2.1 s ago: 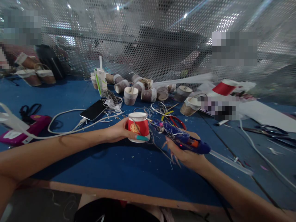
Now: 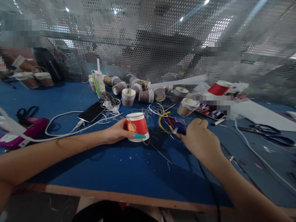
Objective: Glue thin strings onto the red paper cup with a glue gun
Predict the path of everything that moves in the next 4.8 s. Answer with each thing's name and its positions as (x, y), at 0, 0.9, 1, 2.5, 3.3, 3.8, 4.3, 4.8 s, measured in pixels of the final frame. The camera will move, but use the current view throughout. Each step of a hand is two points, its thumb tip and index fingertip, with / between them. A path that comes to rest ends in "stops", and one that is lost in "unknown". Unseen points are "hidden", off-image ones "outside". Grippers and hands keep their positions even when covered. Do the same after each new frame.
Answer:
blue hot glue gun: (181, 128) (176, 131) stops
left hand: (138, 137)/(143, 126) (138, 134)/(142, 123) (137, 133)/(141, 123) (133, 129)/(141, 120) (137, 138)/(142, 123) (139, 142)/(142, 124) (140, 140)/(142, 124) (139, 143)/(143, 125)

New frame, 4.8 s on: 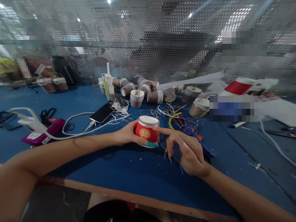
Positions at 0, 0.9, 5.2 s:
red paper cup: (148, 131) (144, 131) (144, 124)
left hand: (150, 145)/(153, 127) (144, 143)/(153, 127) (143, 131)/(149, 121)
right hand: (179, 140)/(170, 152) (183, 129)/(178, 146) unknown

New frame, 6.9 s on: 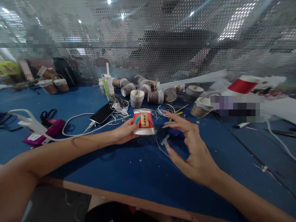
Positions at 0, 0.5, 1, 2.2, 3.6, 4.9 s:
red paper cup: (144, 122) (145, 125) (145, 127) (146, 129) (143, 131) (142, 122)
left hand: (142, 123)/(147, 121) (139, 126)/(150, 124) (143, 132)/(151, 124) (150, 138)/(152, 125) (144, 143)/(152, 127) (142, 130)/(149, 122)
right hand: (167, 142)/(166, 128) (167, 142)/(166, 141) (178, 140)/(174, 135) (189, 142)/(177, 154) (179, 138)/(174, 147) (185, 134)/(188, 131)

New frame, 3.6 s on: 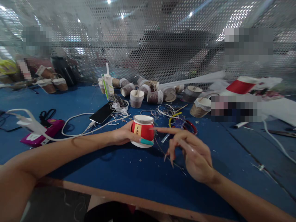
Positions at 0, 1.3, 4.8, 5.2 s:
red paper cup: (143, 131) (142, 121) (145, 126) (144, 122)
blue hot glue gun: (176, 126) (179, 128) hidden (172, 132)
left hand: (144, 142)/(152, 127) (142, 129)/(149, 121) (143, 136)/(151, 125) (140, 130)/(148, 122)
right hand: (179, 138)/(174, 147) (184, 134)/(187, 131) unknown

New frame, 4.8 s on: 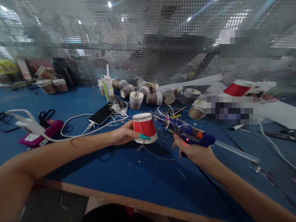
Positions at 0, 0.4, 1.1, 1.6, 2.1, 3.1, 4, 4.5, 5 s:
blue hot glue gun: hidden (171, 134) (165, 138) stops
left hand: (142, 138)/(150, 127) (139, 132)/(148, 123) (142, 134)/(150, 123) (142, 128)/(146, 124) (142, 123)/(146, 123) (139, 122)/(145, 121) (144, 134)/(150, 128) (146, 135)/(151, 128) (145, 136)/(151, 125)

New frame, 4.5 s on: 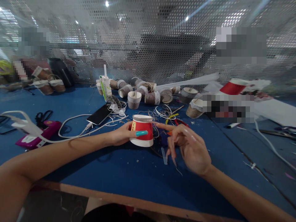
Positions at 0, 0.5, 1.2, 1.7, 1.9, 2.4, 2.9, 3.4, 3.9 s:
red paper cup: (142, 130) (144, 129) (142, 129) (143, 130) (143, 129) (140, 131) (142, 131) (142, 128) (139, 122)
left hand: (144, 134)/(149, 127) (142, 135)/(149, 124) (141, 138)/(149, 127) (146, 143)/(150, 128) (143, 141)/(151, 125) (142, 142)/(149, 127) (141, 139)/(151, 125) (143, 143)/(149, 126) (133, 134)/(147, 115)
right hand: (183, 126)/(176, 141) (175, 141)/(168, 150) (191, 120)/(185, 130) (169, 144)/(162, 150) (176, 135)/(171, 145) (171, 142)/(166, 150) (183, 124)/(176, 134) (182, 116)/(180, 123) (177, 147)/(171, 136)

